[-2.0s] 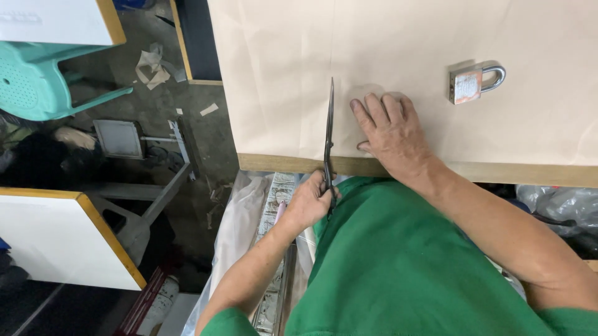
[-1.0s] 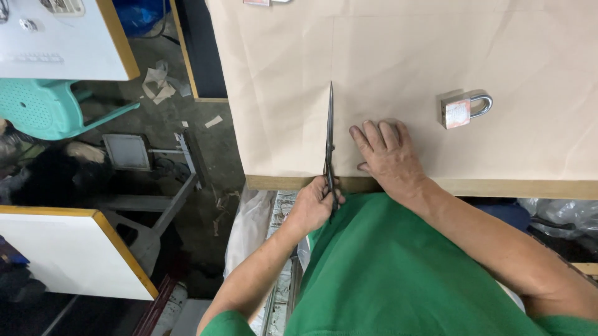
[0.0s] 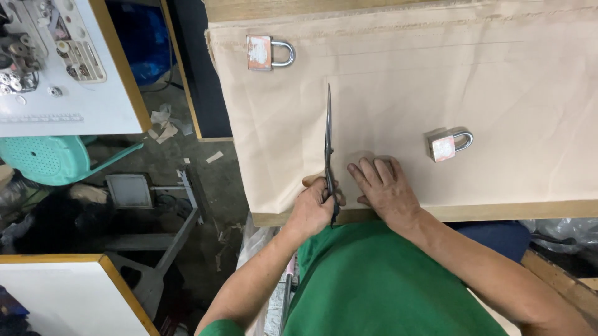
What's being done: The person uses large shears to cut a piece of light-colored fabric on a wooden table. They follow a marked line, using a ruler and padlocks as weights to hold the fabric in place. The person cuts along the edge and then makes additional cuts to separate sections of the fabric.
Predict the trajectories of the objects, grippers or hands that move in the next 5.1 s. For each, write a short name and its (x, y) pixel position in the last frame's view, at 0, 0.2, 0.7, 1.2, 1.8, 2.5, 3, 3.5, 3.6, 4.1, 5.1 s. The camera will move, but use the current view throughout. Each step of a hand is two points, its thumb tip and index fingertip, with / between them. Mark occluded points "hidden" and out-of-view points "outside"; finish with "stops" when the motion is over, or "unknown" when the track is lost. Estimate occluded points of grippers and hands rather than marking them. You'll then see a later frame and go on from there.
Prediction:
large black-handled shears: (329, 152) (329, 150) (328, 132) (328, 113) (341, 79) (387, 131) stops
orange and silver padlock: (268, 53) (268, 53) (268, 53) (268, 53) (268, 53) (268, 53) (251, 54) outside outside stops
beige fabric offcut: (274, 121) (274, 121) (274, 121) (274, 121) (274, 121) (283, 118) (284, 124) (271, 97) (269, 93) outside outside
left hand: (337, 192)/(338, 190) (340, 193)/(343, 190) (339, 175)/(343, 171) (335, 155)/(335, 156) (367, 150)/(363, 143) (344, 191)/(337, 174) (299, 191)/(294, 171) (281, 158)/(282, 146) (277, 156)/(276, 142) (246, 132)/(197, 96) outside
right hand: (352, 193)/(349, 166) (352, 194)/(349, 165) (356, 195)/(350, 165) (349, 175)/(342, 150) (275, 128)/(282, 97) (283, 118)/(290, 106) (258, 46)/(243, 18) unknown

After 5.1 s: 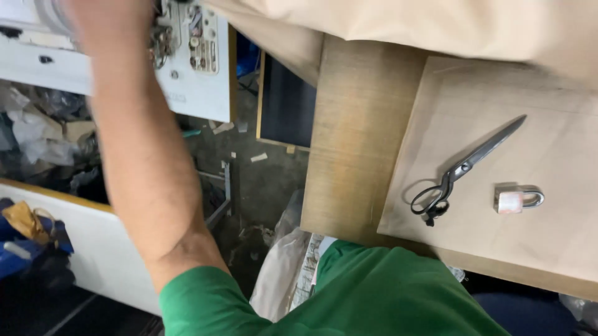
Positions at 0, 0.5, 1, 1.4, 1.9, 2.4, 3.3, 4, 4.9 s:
large black-handled shears: (462, 168) (462, 168) (462, 168) (462, 168) (462, 168) (462, 168) (459, 178) (418, 164) (348, 100)
beige fabric offcut: (383, 23) (347, 101) (285, 146) (323, 116) (294, 90) (276, 105) (253, 131) stops
left hand: outside (161, 159)/(157, 138) (182, 216)/(184, 202) (230, 161)/(230, 154) (236, 139)/(231, 137) (251, 150)/(246, 144) (455, 222)/(442, 216) (404, 207)/(400, 203) (309, 123)/(300, 112)
right hand: (406, 40)/(406, 25) (380, 103)/(383, 78) (364, 161)/(342, 166) (330, 184)/(323, 174) (274, 155)/(268, 141) (376, 219)/(375, 202) (521, 256)/(536, 247) (530, 261)/(541, 252) (424, 166)/(446, 128)

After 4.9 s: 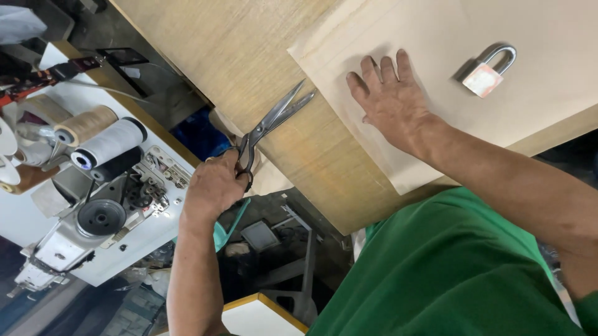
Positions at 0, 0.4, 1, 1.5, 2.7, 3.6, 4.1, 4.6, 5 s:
large black-handled shears: (262, 129) (262, 119) (267, 114) (269, 112) (292, 98) (309, 85) (322, 74) (333, 63) (344, 52)
left hand: (244, 176)/(235, 171) (234, 162)/(233, 159) (235, 151)/(240, 151) (239, 146)/(249, 146) (263, 138)/(263, 136) (283, 122)/(276, 127) (295, 111)/(290, 119) (304, 103)/(308, 110) (315, 94)/(319, 99)
right hand: (365, 118)/(351, 74) (372, 111)/(331, 80) (376, 112)/(334, 79) (365, 107)/(333, 80) (377, 112)/(337, 82) (376, 112)/(341, 84) (374, 107)/(343, 80) (441, 47)/outside (436, 55)/outside

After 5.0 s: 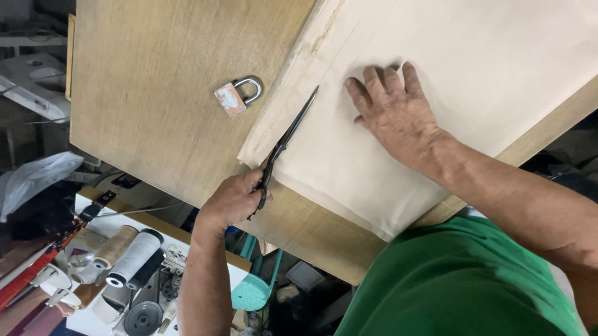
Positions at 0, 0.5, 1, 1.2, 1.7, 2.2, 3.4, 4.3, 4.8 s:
large black-handled shears: (280, 147) (288, 133) (298, 121) (299, 119) (296, 119) (303, 111) (318, 90) (323, 83) (335, 62)
left hand: (263, 193)/(271, 192) (282, 179)/(276, 179) (291, 170)/(285, 171) (293, 169)/(287, 168) (282, 168)/(286, 161) (287, 158)/(287, 161) (302, 141)/(304, 142) (307, 130)/(316, 125) (321, 118)/(321, 117)
right hand: (359, 125)/(350, 79) (362, 121)/(353, 84) (362, 121)/(354, 85) (369, 87)/(367, 59) (380, 28)/outside (389, 10)/outside (378, 11)/outside outside outside

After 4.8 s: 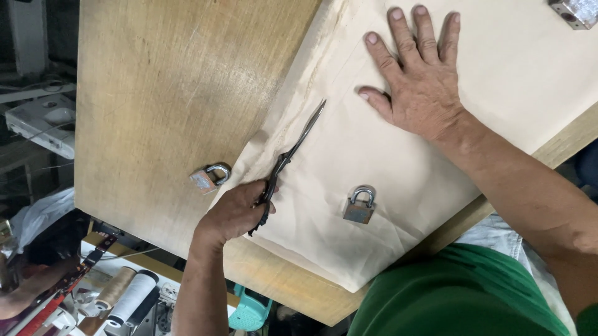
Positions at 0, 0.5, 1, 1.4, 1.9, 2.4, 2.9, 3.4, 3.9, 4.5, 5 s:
large black-handled shears: (285, 159) (291, 148) (292, 145) (301, 136) (310, 122) (317, 110) (324, 99) (335, 83) (338, 78) (341, 78) (322, 101)
left hand: (272, 209)/(274, 203) (278, 196)/(287, 180) (277, 194)/(288, 184) (289, 184)/(295, 175) (296, 174)/(298, 167) (303, 162)/(306, 156) (309, 152)/(315, 144) (321, 136)/(321, 133) (324, 130)/(327, 126) (334, 133)/(330, 128) (314, 167)/(297, 166)
right hand: (356, 93)/(369, 36) (350, 94)/(366, 40) (349, 96)/(365, 37) (348, 97)/(365, 38) (349, 99)/(363, 36) (352, 95)/(377, 25) (348, 97)/(379, 24) (348, 96)/(383, 24) (348, 100)/(380, 21) (360, 90)/(382, 22) (372, 86)/(384, 25)

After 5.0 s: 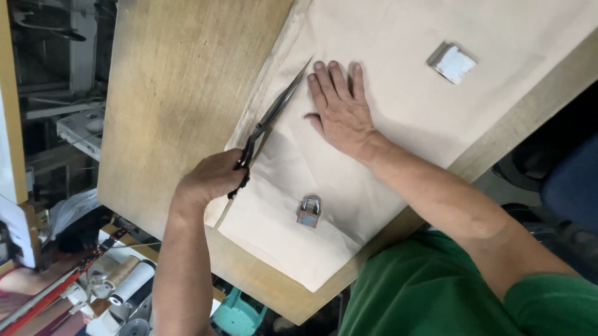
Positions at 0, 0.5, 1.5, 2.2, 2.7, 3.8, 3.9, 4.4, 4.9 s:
large black-handled shears: (261, 128) (243, 107) (246, 80) (241, 67) (248, 51) (251, 45) (246, 47) (228, 150) (231, 198)
left hand: (249, 175)/(244, 175) (209, 145)/(217, 144) (194, 99)/(204, 91) (176, 78)/(184, 68) (181, 60)/(188, 44) (175, 37)/(187, 36) (170, 44)/(181, 40) (208, 195)/(209, 189) (233, 235)/(232, 225)
right hand: (307, 117)/(309, 75) (329, 76)/(319, 57) (333, 84)/(320, 47) (329, 74)/(315, 46) (327, 78)/(316, 45) (330, 79)/(316, 52) (332, 78)/(315, 54) (333, 92)/(320, 54) unknown

